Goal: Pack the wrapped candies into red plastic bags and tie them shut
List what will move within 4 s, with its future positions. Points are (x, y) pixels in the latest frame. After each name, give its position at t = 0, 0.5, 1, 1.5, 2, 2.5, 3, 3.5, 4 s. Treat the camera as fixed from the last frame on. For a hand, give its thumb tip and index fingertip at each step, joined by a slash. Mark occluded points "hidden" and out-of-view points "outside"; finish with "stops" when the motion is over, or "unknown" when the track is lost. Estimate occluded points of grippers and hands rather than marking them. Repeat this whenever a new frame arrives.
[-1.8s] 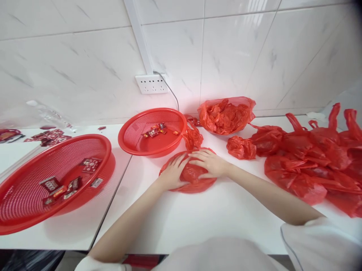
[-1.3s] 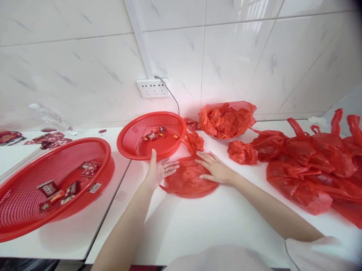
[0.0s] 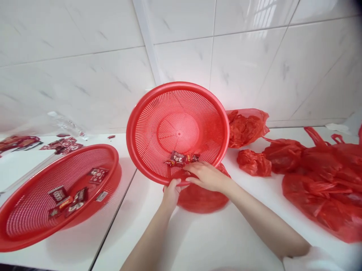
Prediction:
small red plastic basket: (178, 134) (180, 136) (163, 132) (164, 132) (167, 132) (187, 135) (155, 128) (166, 130) (184, 136)
small red and gold candies: (194, 157) (197, 158) (205, 172) (203, 175) (201, 182) (201, 188) stops
dark red wrapped candy: hidden hidden hidden hidden hidden (197, 159) (204, 156) (198, 180) hidden
red and orange wrapped candy: hidden hidden hidden hidden hidden hidden (178, 157) (178, 157) (198, 166)
left hand: (181, 178)/(181, 170) (181, 177)/(182, 171) (174, 172)/(175, 168) (175, 173)/(175, 167) (176, 174)/(176, 168) (186, 179)/(184, 171) (169, 171)/(168, 164) (178, 175)/(178, 168) (187, 179)/(184, 168)
right hand: (188, 178)/(183, 170) (200, 157)/(196, 153) (202, 177)/(197, 176) (199, 177)/(196, 179) (200, 177)/(198, 175) (201, 163)/(195, 157) (200, 160)/(198, 158) (198, 160)/(194, 159) (197, 167)/(193, 168)

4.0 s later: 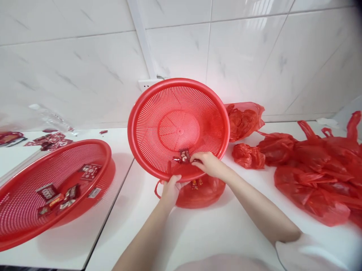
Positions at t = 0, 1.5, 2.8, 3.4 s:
small red plastic basket: (179, 130) (189, 127) (145, 123) (136, 121)
red and orange wrapped candy: (193, 160) hidden (195, 182) (195, 182)
dark red candy packet with white print: (184, 156) (192, 159) (196, 156) (199, 172)
left hand: (182, 174)/(179, 163) (186, 178)/(183, 165) (164, 167)/(163, 163) (157, 167)/(156, 157)
right hand: (193, 162)/(189, 163) (184, 177)/(178, 166) (194, 165)/(187, 155) (199, 160)/(192, 151)

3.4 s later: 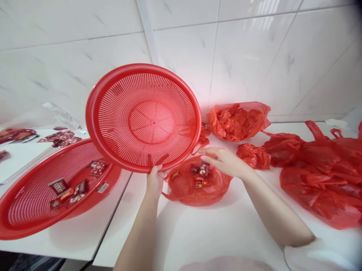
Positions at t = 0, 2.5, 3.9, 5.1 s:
red plastic bag: (198, 184) (200, 180) (208, 164) (196, 176)
small red plastic basket: (144, 118) (157, 135) stops
left hand: (163, 163)/(162, 154) (169, 176)/(166, 178) (160, 131)/(157, 115) (191, 134)/(205, 132)
right hand: (204, 157)/(197, 149) (170, 179)/(167, 178) (259, 120)/(265, 111) (229, 131)/(227, 131)

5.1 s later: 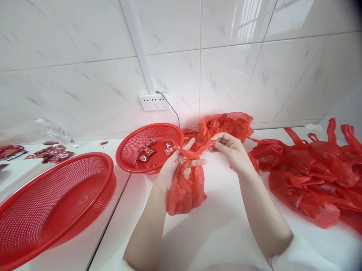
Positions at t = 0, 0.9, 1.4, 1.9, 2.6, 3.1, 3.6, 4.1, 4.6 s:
red plastic bag: (186, 186) (197, 180) (196, 185) (197, 188) (206, 173) (224, 167) (335, 108) (309, 124) (286, 138)
red plastic bag: (191, 140) (191, 140) (191, 140) (191, 140) (191, 140) (191, 140) (191, 140) (191, 140) (186, 155)
left hand: (182, 146)/(195, 143) (188, 158)/(195, 157) (172, 151)/(177, 145) (176, 156)/(178, 153) (169, 167)/(177, 155) (172, 171)/(174, 160) (165, 165)/(166, 157) (161, 165)/(163, 158) (176, 161)/(177, 156)
right hand: (213, 142)/(213, 142) (196, 157)/(190, 158) (220, 135)/(225, 154) (196, 163)/(193, 158) (231, 140)/(233, 143) (228, 160)/(221, 155) (358, 89)/(345, 92) (261, 112)/(261, 116) (192, 144)/(192, 144)

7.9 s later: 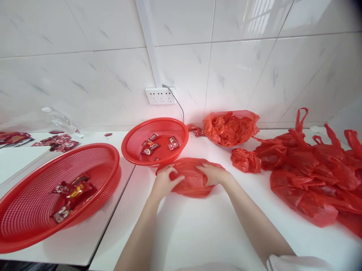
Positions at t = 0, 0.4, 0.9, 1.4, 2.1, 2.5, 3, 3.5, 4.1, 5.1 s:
small red plastic basket: (155, 142) (153, 142) (164, 132) (190, 130) (180, 130) (173, 129) (180, 130) (170, 127) (182, 129) (195, 131)
red plastic bag: (191, 178) (194, 187) (191, 195) stops
brown Coco candy packet: hidden hidden (173, 140) (189, 156) (198, 151) (195, 178) (197, 188) stops
small dark red wrapped candy: hidden hidden hidden hidden hidden (188, 155) (195, 156) (186, 189) stops
dark red candy packet with white print: hidden hidden (169, 156) (169, 156) (169, 156) (169, 156) (169, 156) (169, 156) (189, 156) (187, 188)
dark red wrapped candy: hidden hidden hidden hidden hidden hidden hidden (178, 153) (178, 153) (192, 158)
left hand: (183, 176)/(177, 173) (162, 162)/(167, 162) (168, 169)/(169, 166) (185, 176)/(185, 172) (181, 172)/(180, 171) (177, 170)/(177, 167) (179, 171)/(180, 168) (176, 170)/(175, 165) (179, 173)/(180, 172) (183, 175)/(184, 176)
right hand: (205, 185)/(196, 166) (197, 171)/(194, 162) (193, 163)/(192, 163) (187, 164)/(189, 149) (199, 150)/(195, 149) (194, 170)/(193, 174) (190, 159)/(188, 158) (186, 164)/(181, 164) (189, 159)/(186, 155) (193, 155)/(190, 151)

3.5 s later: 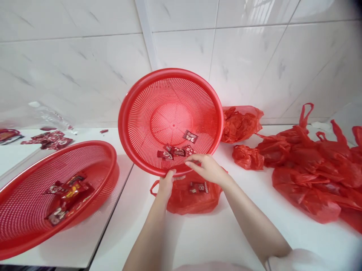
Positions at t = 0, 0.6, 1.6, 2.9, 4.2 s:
small red plastic basket: (171, 123) (183, 125) (197, 128) (183, 124) (197, 127)
dark red candy packet with white print: (165, 154) (192, 155) (189, 187) (189, 187) hidden
dark red wrapped candy: (179, 151) (179, 151) (193, 156) (185, 184) hidden
red and white patterned candy packet: hidden hidden hidden (200, 152) (191, 187)
left hand: (177, 169)/(176, 163) (180, 171)/(181, 170) (184, 174)/(185, 175) (175, 170)/(174, 167) (181, 173)/(181, 172)
right hand: (188, 162)/(183, 163) (191, 158)/(188, 153) (195, 153)/(191, 149) (202, 146)/(197, 145) (184, 168)/(179, 157)

